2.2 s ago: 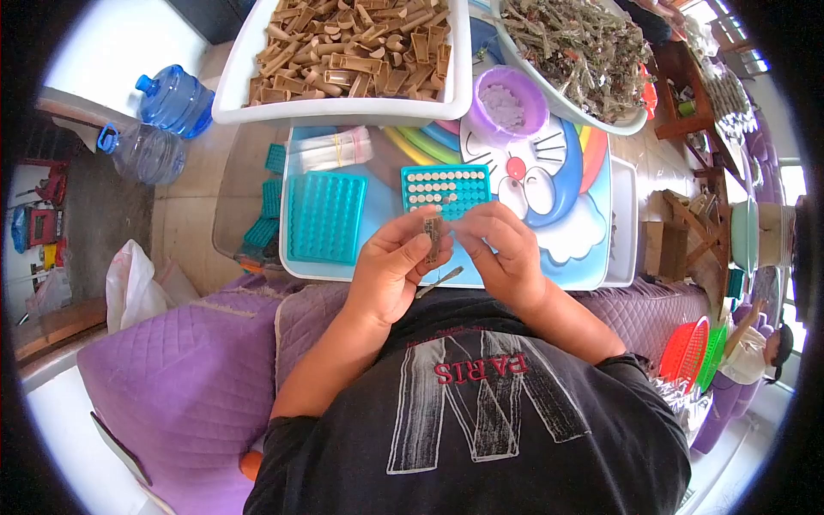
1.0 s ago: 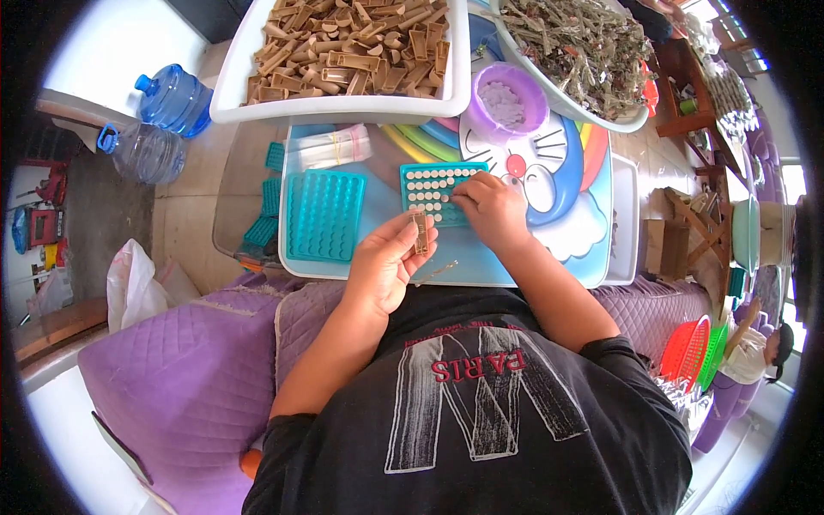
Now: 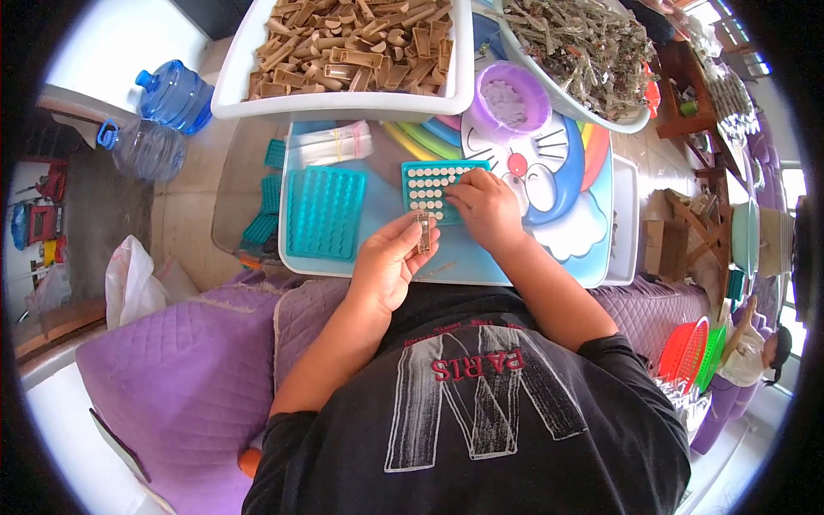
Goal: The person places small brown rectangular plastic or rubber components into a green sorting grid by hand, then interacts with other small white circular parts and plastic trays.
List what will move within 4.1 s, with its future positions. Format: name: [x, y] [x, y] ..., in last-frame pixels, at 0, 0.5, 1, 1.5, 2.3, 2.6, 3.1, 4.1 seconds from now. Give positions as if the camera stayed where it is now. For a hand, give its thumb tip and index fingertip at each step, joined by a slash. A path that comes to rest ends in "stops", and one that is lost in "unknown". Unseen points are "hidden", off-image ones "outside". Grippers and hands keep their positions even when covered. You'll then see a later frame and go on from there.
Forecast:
left hand: [415, 225]/[423, 214] [417, 226]/[429, 215] [407, 226]/[416, 214] [418, 226]/[429, 216] [412, 218]/[423, 218] [405, 213]/[416, 210] [408, 206]/[419, 201] [421, 212]/[432, 206]
right hand: [453, 198]/[455, 193] [446, 226]/[440, 218] [445, 221]/[442, 211] [440, 223]/[440, 215] [454, 219]/[443, 211] [510, 88]/[507, 81] [432, 34]/[428, 18] [525, 220]/[539, 194]

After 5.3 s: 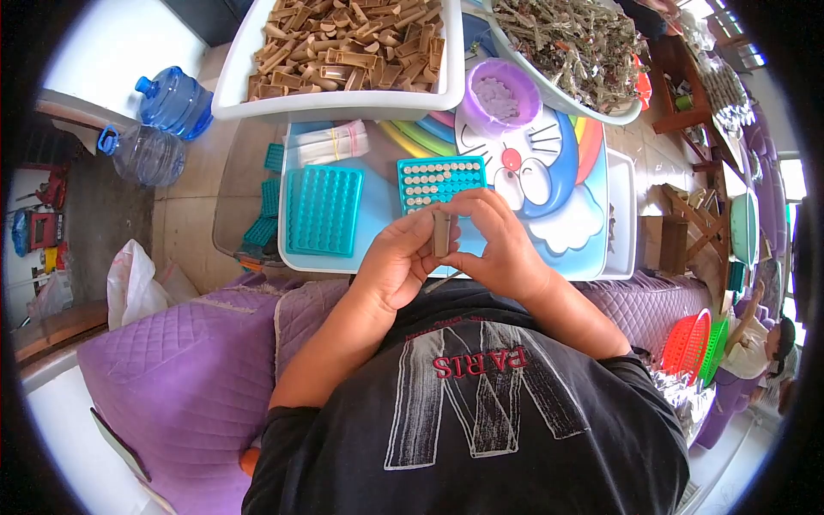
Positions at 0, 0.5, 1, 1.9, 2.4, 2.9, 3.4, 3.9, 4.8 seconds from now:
brown plastic casing: [439, 233] [449, 231] [457, 224] [436, 227] [431, 226] [436, 230] [441, 235] [445, 240] [448, 239]
brown plastic cover: [442, 232] [451, 230] [459, 224] [438, 227] [432, 227] [437, 230] hidden hidden [448, 239]
left hand: [423, 215]/[445, 209] [458, 245]/[446, 208] [450, 240]/[438, 232] [428, 216]/[441, 210] [418, 209]/[438, 209] [420, 214]/[444, 216] [425, 220]/[450, 227] [433, 221]/[456, 226] [436, 220]/[458, 223]
right hand: [450, 257]/[449, 207] [460, 241]/[457, 207] [467, 224]/[464, 208] [493, 96]/[488, 97] [510, 90]/[504, 79] [465, 222]/[464, 210] [463, 235]/[458, 223] [467, 238]/[468, 230] [470, 233]/[472, 229]

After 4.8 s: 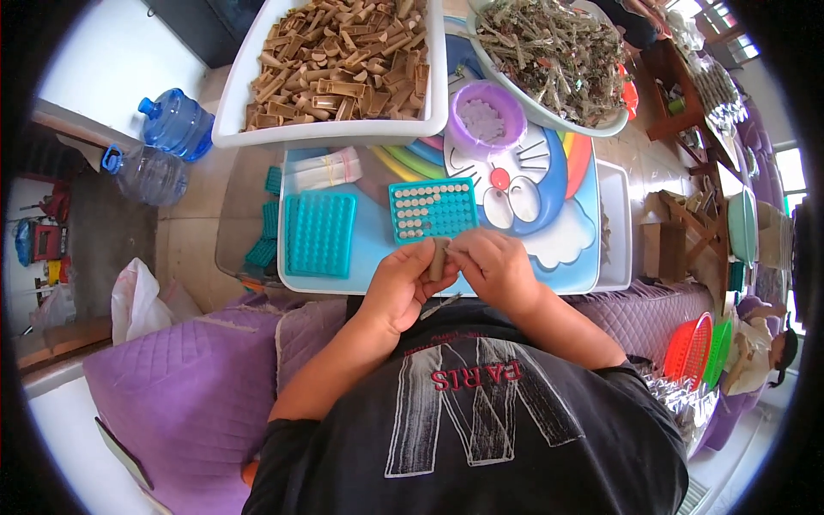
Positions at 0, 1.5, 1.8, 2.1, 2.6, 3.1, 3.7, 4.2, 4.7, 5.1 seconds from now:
brown plastic casing: hidden hidden [383, 44] [388, 66] [379, 108] [384, 176] [394, 196] [400, 212] [402, 231] [413, 237]
tangled bunch of LED wire strings: hidden hidden hidden hidden hidden hidden [568, 7] [633, 21] [651, 105] [602, 167]
left hand: [425, 241]/[447, 242] [419, 67]/[399, 70] [396, 58]/[381, 51] [378, 58]/[373, 54] [360, 97]/[374, 92] [367, 159]/[381, 150] [381, 181]/[394, 170] [390, 196]/[402, 188] [393, 215]/[404, 210] [405, 223]/[415, 218]
right hand: [458, 253]/[460, 249] [632, 172]/[635, 168] [574, 63]/[581, 41] [562, 38]/[563, 28] [584, 31]/[594, 32] outside [584, 13]/[582, 1] [665, 9]/[663, 2] [681, 126]/[681, 114] [608, 209]/[610, 201]

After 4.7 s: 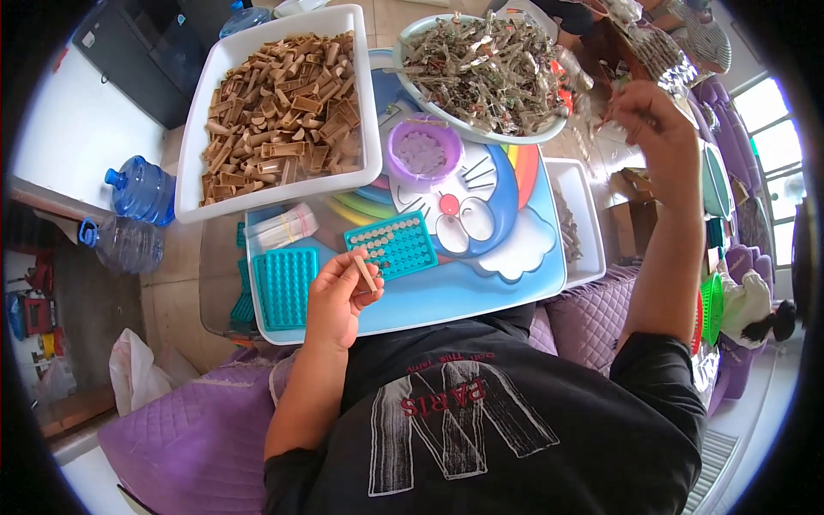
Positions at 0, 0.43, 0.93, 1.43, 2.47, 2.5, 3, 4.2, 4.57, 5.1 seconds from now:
brown plastic casing: [364, 274] [375, 278] [382, 279] [381, 283] [409, 316] [411, 319] [412, 286] [412, 305] stops
bundled LED wire string: hidden hidden [496, 279] [496, 279] [447, 294] [446, 298] hidden [407, 343] [400, 344] [399, 340]
tangled bunch of LED wire strings: [586, 103] [546, 176] [495, 198] [487, 189] stops
left hand: [353, 262]/[363, 254] [366, 266]/[375, 259] [372, 270]/[381, 263] [372, 270]/[382, 264] [417, 282]/[427, 288] [425, 284]/[430, 291] [427, 292]/[415, 290] [394, 291]/[411, 275] [393, 290]/[409, 275] [386, 288]/[406, 276]
right hand: [621, 116]/[619, 104] [559, 216]/[560, 208] [523, 232]/[522, 221] [527, 232]/[531, 223] [447, 270]/[434, 263] [444, 271]/[431, 263] [441, 285]/[437, 277] [413, 287]/[416, 280] [414, 288]/[413, 281] [411, 289]/[409, 282]

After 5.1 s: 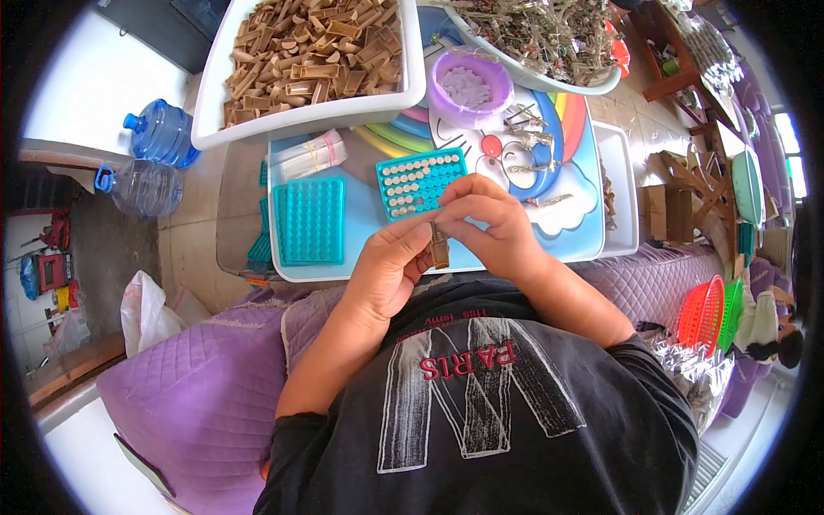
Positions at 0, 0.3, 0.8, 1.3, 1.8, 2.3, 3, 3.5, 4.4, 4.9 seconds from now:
brown plastic casing: [438, 247] [436, 246] [421, 223] [413, 219] [418, 219] [428, 228] [423, 241] [403, 227] stops
bundled LED wire string: [426, 283] [428, 283] [431, 282] [434, 282] [442, 284] [432, 277] [424, 289] [413, 271] [411, 262] [411, 262]
left hand: [418, 222]/[439, 213] [420, 224]/[436, 214] [407, 211]/[416, 201] [397, 209]/[403, 193] [405, 209]/[413, 201] [414, 209]/[424, 200] [415, 229]/[423, 220] [390, 217]/[397, 208] stops
right hand: [445, 227]/[444, 218] [446, 228]/[446, 220] [440, 246]/[450, 206] [439, 245]/[444, 209] [443, 250]/[432, 236] [446, 241]/[442, 223] [443, 207]/[441, 200] [432, 206]/[430, 198] [468, 152]/[459, 97] [433, 177]/[428, 169]

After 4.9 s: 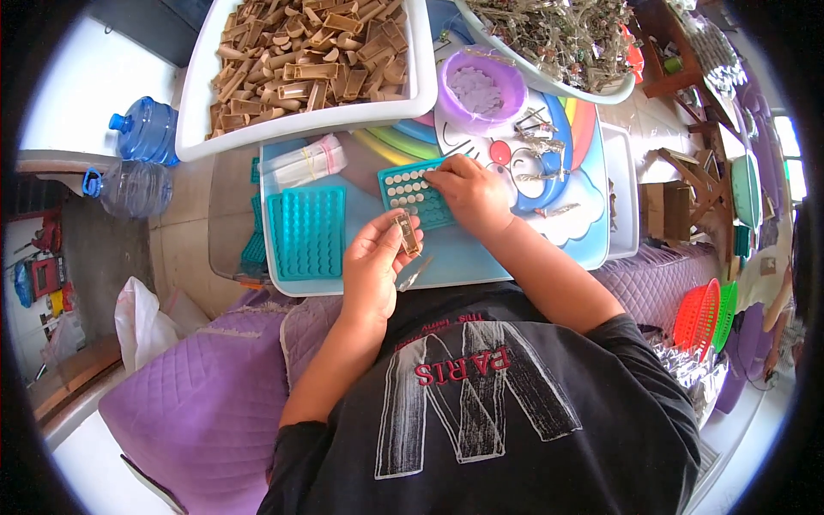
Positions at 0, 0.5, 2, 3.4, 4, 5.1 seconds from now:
brown plastic casing: [407, 234] [421, 238] [426, 252] [404, 232] [404, 230] [424, 236]
bundled LED wire string: [415, 273] [428, 274] [433, 288] [419, 273] [416, 267] [432, 281]
left hand: [395, 225]/[402, 213] [410, 229]/[414, 214] [419, 235]/[425, 224] [391, 219]/[401, 209] [393, 214]/[401, 203] [417, 224]/[422, 215]
right hand: [438, 185]/[433, 175] [434, 225]/[433, 218] [435, 238]/[439, 229] [449, 124]/[443, 108] [400, 69]/[396, 65] [505, 238]/[495, 214]

